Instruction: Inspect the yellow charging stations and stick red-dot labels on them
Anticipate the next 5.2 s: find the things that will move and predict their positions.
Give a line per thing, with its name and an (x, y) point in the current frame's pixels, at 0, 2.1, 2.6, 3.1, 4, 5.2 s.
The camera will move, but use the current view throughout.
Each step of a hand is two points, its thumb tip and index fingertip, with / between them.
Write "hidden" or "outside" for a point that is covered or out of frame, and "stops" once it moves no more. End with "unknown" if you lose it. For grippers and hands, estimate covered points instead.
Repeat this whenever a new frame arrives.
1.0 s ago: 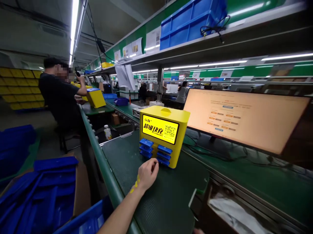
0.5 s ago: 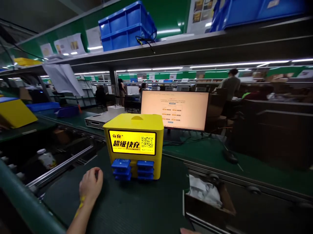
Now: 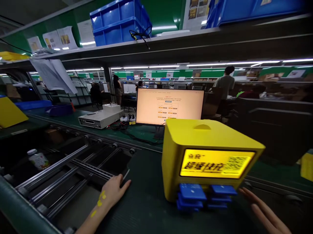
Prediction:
yellow charging station with blue power banks: (208, 162) (216, 165) (213, 161) (210, 158) (211, 158) (214, 157)
right hand: (255, 201)/(245, 189) (229, 157)/(218, 156) unknown

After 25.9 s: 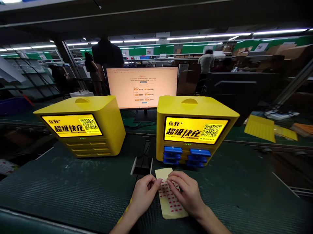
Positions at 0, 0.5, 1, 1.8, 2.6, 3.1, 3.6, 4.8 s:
left hand: (161, 179)/(158, 189) (164, 183)/(162, 186) (164, 184)/(161, 187) (165, 180)/(162, 184) (160, 173)/(160, 175) (158, 169)/(153, 172) (171, 179)/(173, 177) (175, 173)/(174, 176)
right hand: (171, 182)/(168, 181) (169, 187)/(164, 187) (168, 187)/(163, 187) (166, 181)/(165, 184) (170, 174)/(169, 178) (172, 172)/(170, 175) (176, 174)/(174, 178) (177, 174)/(177, 177)

